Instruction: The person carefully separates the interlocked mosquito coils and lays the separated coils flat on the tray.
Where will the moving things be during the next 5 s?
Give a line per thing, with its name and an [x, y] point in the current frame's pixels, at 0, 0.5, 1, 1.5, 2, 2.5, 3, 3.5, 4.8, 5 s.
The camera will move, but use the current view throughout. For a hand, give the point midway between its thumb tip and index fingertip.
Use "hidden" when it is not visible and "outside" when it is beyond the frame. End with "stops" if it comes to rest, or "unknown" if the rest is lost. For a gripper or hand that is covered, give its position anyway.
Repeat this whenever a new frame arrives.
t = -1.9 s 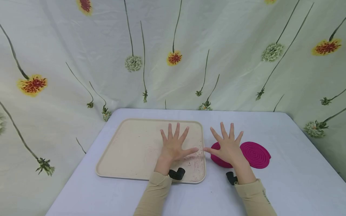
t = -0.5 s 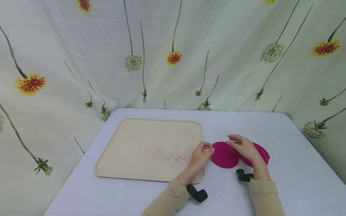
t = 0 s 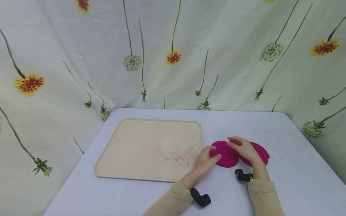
magenta spiral mosquito coil: [224, 154] [226, 154] [225, 149] [215, 140] [206, 140] [204, 138] [202, 134] [203, 134] [205, 136] [206, 137]
magenta spiral mosquito coil: [224, 154] [226, 154] [225, 149] [215, 140] [206, 140] [204, 138] [203, 134] [203, 134] [205, 136] [206, 137]
left hand: [211, 151] [213, 153] [209, 149] [197, 137] [188, 134] [187, 131] [193, 132] [193, 134] [196, 135] [197, 135]
right hand: [221, 140] [224, 144] [225, 137] [218, 130] [210, 133] [202, 134] [196, 131] [197, 133] [198, 134] [200, 135]

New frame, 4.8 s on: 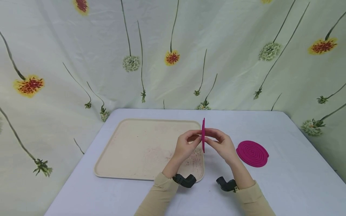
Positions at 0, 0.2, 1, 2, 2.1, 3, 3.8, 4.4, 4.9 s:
magenta spiral mosquito coil: [203, 136] [204, 136] [203, 137] [201, 143] [201, 143] [206, 145] [202, 147] stops
magenta spiral mosquito coil: [204, 136] [205, 136] [207, 136] [208, 140] [209, 141] [211, 143] [208, 143] [210, 143] [211, 142]
left hand: [195, 134] [196, 135] [196, 135] [191, 132] [190, 131] [195, 135] [193, 134] [188, 132] [186, 134]
right hand: [197, 134] [199, 135] [201, 135] [204, 132] [205, 133] [202, 136] [200, 137] [201, 136] [203, 135]

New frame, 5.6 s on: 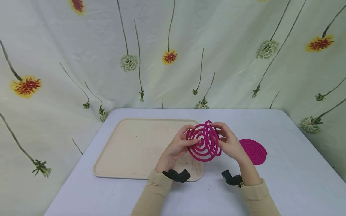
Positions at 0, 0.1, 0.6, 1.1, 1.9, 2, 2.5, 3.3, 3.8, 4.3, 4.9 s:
magenta spiral mosquito coil: [202, 142] [202, 142] [200, 143] [196, 144] [194, 144] [194, 144] [190, 147] [193, 139] [193, 137] [196, 132] [198, 132]
magenta spiral mosquito coil: [212, 139] [212, 138] [213, 139] [216, 142] [212, 142] [211, 142] [210, 146] [208, 137] [207, 135] [207, 129] [211, 127]
left hand: [189, 134] [189, 133] [188, 133] [188, 134] [185, 134] [184, 134] [182, 137] [183, 130] [182, 128] [183, 124] [184, 129]

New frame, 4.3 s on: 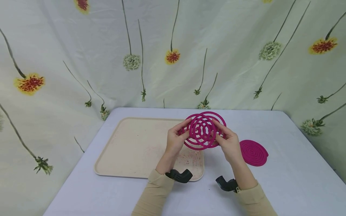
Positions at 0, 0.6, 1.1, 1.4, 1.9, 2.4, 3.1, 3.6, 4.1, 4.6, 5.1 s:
magenta spiral mosquito coil: [198, 132] [200, 132] [199, 151] [199, 147] [199, 141] [198, 149] [197, 149] [197, 152] [196, 153] [197, 141] [197, 126]
magenta spiral mosquito coil: [209, 130] [213, 128] [214, 148] [214, 145] [214, 139] [214, 148] [216, 148] [218, 152] [218, 153] [216, 141] [215, 126]
left hand: [185, 124] [186, 129] [188, 139] [188, 135] [186, 128] [188, 140] [189, 143] [190, 144] [189, 145] [189, 132] [184, 121]
right hand: [206, 126] [210, 128] [208, 138] [209, 134] [211, 128] [210, 141] [211, 140] [212, 142] [212, 143] [213, 131] [216, 120]

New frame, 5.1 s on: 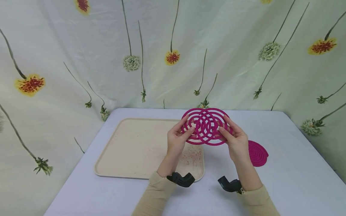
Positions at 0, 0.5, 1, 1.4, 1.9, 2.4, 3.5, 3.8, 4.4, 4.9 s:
magenta spiral mosquito coil: [197, 126] [196, 149] [197, 137] [197, 122] [196, 141] [195, 120] [197, 126] [201, 128] [197, 132] [203, 127]
magenta spiral mosquito coil: [215, 127] [215, 150] [217, 137] [217, 125] [218, 143] [216, 127] [216, 130] [220, 128] [212, 137] [217, 124]
left hand: [184, 121] [187, 141] [187, 130] [184, 120] [189, 139] [185, 121] [190, 125] [191, 127] [185, 126] [188, 124]
right hand: [216, 121] [210, 145] [211, 131] [214, 122] [211, 140] [213, 123] [213, 125] [215, 125] [214, 133] [219, 125]

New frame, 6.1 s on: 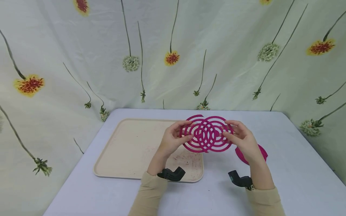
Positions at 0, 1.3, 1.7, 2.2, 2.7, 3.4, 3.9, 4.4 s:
magenta spiral mosquito coil: [197, 134] [196, 131] [194, 127] [184, 126] [171, 124] [158, 128] [159, 133] [159, 133]
magenta spiral mosquito coil: [216, 134] [218, 129] [222, 119] [222, 120] [211, 121] [199, 128] [192, 135] [189, 138]
left hand: [185, 128] [181, 123] [176, 121] [166, 120] [153, 119] [142, 124] [143, 128] [145, 131]
right hand: [216, 129] [221, 128] [227, 121] [228, 122] [219, 121] [203, 130] [196, 135] [192, 136]

